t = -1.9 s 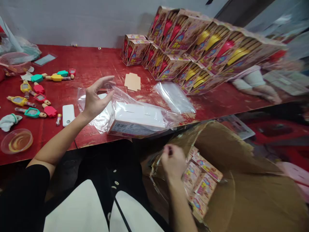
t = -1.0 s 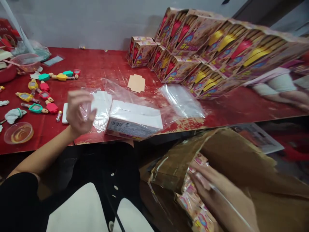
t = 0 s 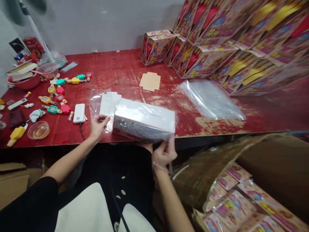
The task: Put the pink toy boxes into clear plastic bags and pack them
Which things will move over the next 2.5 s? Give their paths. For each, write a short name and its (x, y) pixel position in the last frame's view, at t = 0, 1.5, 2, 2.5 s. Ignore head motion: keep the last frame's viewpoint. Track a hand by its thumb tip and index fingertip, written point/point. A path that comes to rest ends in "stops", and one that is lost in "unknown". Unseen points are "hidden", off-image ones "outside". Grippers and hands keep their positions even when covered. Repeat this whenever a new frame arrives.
pink toy box: (144, 121) (226, 191) outside (213, 225)
clear plastic bag: (145, 119) outside outside (235, 229)
thin plastic peel strip: (163, 168) hidden outside outside
left hand: (113, 117)/(108, 118) (185, 182)/(214, 137) (173, 150)/(183, 135) (153, 151)/(157, 145)
right hand: (164, 142)/(168, 133) outside outside (227, 217)/(226, 201)

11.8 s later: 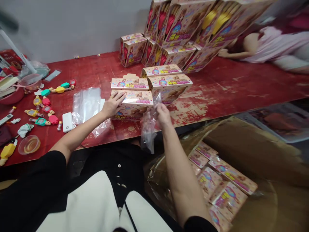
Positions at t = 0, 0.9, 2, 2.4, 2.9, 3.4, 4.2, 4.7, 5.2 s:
pink toy box: (133, 105) (119, 121) (119, 121) (119, 121) (119, 121) (119, 121) (117, 122) (116, 121) (128, 153)
clear plastic bag: (150, 126) (171, 137) (140, 81) (137, 90) (122, 100) (119, 105) (119, 113) (119, 116) (126, 153)
left hand: (123, 108)/(126, 96) (162, 99)/(164, 97) (111, 74)/(118, 66) (103, 84)/(116, 75) (97, 107)/(97, 107) (91, 127)/(93, 125) (98, 118)/(96, 123) unknown
right hand: (158, 100)/(159, 110) (192, 114)/(196, 113) unknown

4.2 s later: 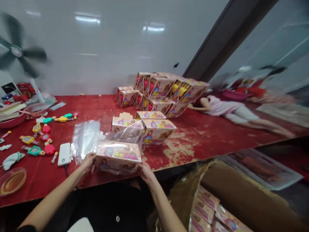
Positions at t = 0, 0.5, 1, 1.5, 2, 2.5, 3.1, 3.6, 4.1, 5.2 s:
pink toy box: (118, 158) (118, 157) (138, 198) (124, 165) (121, 164) stops
clear plastic bag: (121, 148) (121, 152) (136, 199) (126, 161) (121, 157) (115, 159) (116, 161) (118, 159) (121, 155) (119, 155)
right hand: (134, 161)/(136, 162) (122, 157)/(122, 155) (169, 151)/(162, 147) (153, 154)/(154, 145) (110, 134)/(110, 123) (99, 132)/(96, 128) (103, 135)/(100, 129) unknown

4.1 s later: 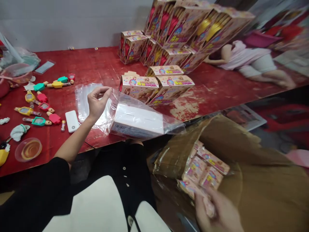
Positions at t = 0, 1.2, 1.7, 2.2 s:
clear plastic bag: (140, 116) (140, 116) (146, 123) (147, 124)
left hand: (110, 89)/(110, 90) (104, 87)/(103, 90) (120, 112)/(105, 97) (118, 112)/(100, 99)
right hand: (193, 178)/(208, 164) (164, 101)/(173, 76) (172, 140)/(160, 135) (162, 146)/(162, 137)

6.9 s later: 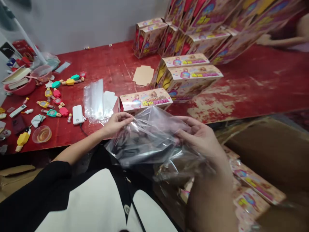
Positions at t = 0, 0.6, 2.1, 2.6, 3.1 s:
clear plastic bag: (152, 142) (146, 149) (144, 156) (154, 156) (164, 159)
left hand: (137, 121)/(134, 121) (128, 126)/(125, 128) (164, 145)/(164, 140) (134, 146)/(141, 147) (131, 130)/(143, 129)
right hand: (168, 127)/(170, 119) (172, 152)/(169, 148) (166, 155)/(166, 153) (183, 175)/(171, 171) (201, 183)/(190, 166)

